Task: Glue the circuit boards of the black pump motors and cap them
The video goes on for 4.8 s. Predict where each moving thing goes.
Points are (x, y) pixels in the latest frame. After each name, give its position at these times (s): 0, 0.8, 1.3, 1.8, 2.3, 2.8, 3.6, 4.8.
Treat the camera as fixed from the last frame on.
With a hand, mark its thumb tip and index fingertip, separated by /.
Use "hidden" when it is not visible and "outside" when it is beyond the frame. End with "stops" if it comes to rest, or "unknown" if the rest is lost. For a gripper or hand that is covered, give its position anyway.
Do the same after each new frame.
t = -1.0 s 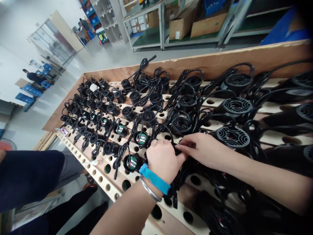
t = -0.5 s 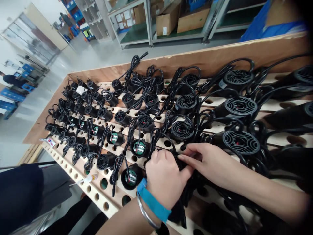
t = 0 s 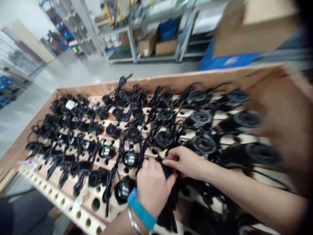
left hand: (170, 176)/(158, 171) (156, 170)/(156, 159) (155, 179)/(155, 159) (167, 199)/(157, 160) (169, 207)/(156, 165) (178, 220)/(162, 169) (175, 219)/(160, 171) (171, 217)/(177, 183)
right hand: (162, 163)/(169, 169) (162, 167)/(169, 166) (161, 166)/(166, 157) (162, 194)/(154, 165) (163, 199)/(153, 164) (161, 197)/(153, 164) (161, 199)/(151, 163) (160, 192)/(149, 165)

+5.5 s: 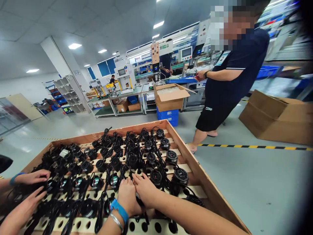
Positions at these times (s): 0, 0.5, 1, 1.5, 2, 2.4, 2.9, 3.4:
left hand: (143, 207)/(133, 181) (143, 211)/(133, 179) (144, 207)/(134, 179) (150, 206)/(136, 186) (149, 206)/(139, 189) (149, 206)/(136, 187) (147, 208)/(134, 181) (151, 210)/(137, 183)
right hand: (138, 200)/(130, 182) (143, 204)/(132, 184) (141, 202)/(133, 188) (132, 173)/(135, 173) (131, 174)/(135, 175) (135, 178)/(140, 178) (136, 180)/(144, 182) (135, 169)/(143, 170)

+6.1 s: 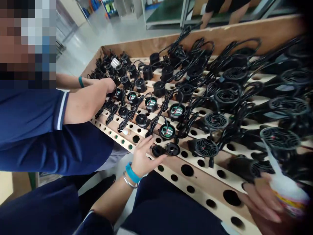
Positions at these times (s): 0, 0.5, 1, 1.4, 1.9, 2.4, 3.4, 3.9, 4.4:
white glue bottle: hidden (206, 164) (188, 153) (185, 148) (185, 147) (184, 148) (183, 146) (183, 146) (198, 159)
left hand: (164, 156)/(156, 139) (170, 143)/(164, 124) (172, 139)/(168, 125) (171, 138)/(168, 125) (172, 117)/(170, 122) (167, 118)/(162, 125) (164, 120)/(162, 126) (163, 120)/(163, 125) (166, 118)/(163, 124)

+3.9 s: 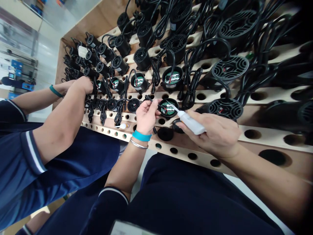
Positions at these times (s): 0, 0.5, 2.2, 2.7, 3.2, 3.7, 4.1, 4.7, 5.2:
white glue bottle: (191, 122) (215, 132) hidden hidden hidden hidden hidden hidden hidden
round black grille cap: (165, 134) (165, 134) (165, 134) (165, 134) (199, 175) (177, 158) (178, 167) (175, 163) (170, 156)
left hand: (157, 99)/(158, 105) (159, 95)/(158, 104) (200, 155)/(181, 136) (176, 149)/(161, 138) (196, 175)/(197, 166) (169, 149)/(177, 146) (205, 194)/(196, 167) (201, 177)/(177, 145) (188, 166)/(168, 144)
right hand: (177, 122)/(186, 112) (196, 130)/(205, 118) outside unknown

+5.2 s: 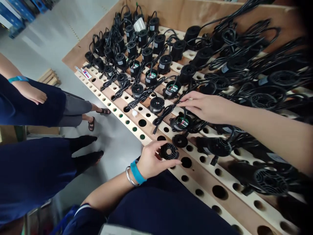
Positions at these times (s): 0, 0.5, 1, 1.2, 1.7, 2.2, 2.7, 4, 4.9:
round black grille cap: (169, 152) (174, 142) (182, 129) (184, 125) (188, 121) (187, 120) (182, 137) (188, 122) (185, 122)
left hand: (182, 164)/(170, 144) (185, 150)/(175, 133) (197, 136)/(179, 123) (198, 132)/(180, 122) (200, 125)/(181, 118) (200, 125)/(183, 118) (195, 142)/(182, 131) (199, 126)/(185, 117) (197, 128)/(184, 118)
right hand: (187, 108)/(178, 108) (189, 113)/(185, 115) (191, 113)/(191, 115) (190, 113)/(191, 114) (190, 112)/(190, 114) (189, 112)/(190, 113) (193, 110)/(192, 114) (191, 111)/(192, 113) (194, 114)/(200, 113)

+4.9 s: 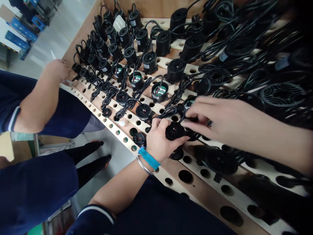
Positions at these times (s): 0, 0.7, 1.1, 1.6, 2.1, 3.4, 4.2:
round black grille cap: (175, 131) (176, 129) (176, 127) (175, 127) (174, 128) (170, 127) (170, 125)
left hand: (189, 138)/(172, 127) (184, 137)/(173, 128) (174, 144)/(172, 123) (168, 143)/(170, 122) (164, 150)/(173, 127) (161, 145)/(172, 129) (173, 129)/(172, 119)
right hand: (180, 124)/(188, 122) (169, 132)/(191, 139) (166, 129)/(191, 137) (168, 133)/(189, 138) (170, 132)/(188, 137) (174, 142)/(174, 131) (169, 142)/(173, 130)

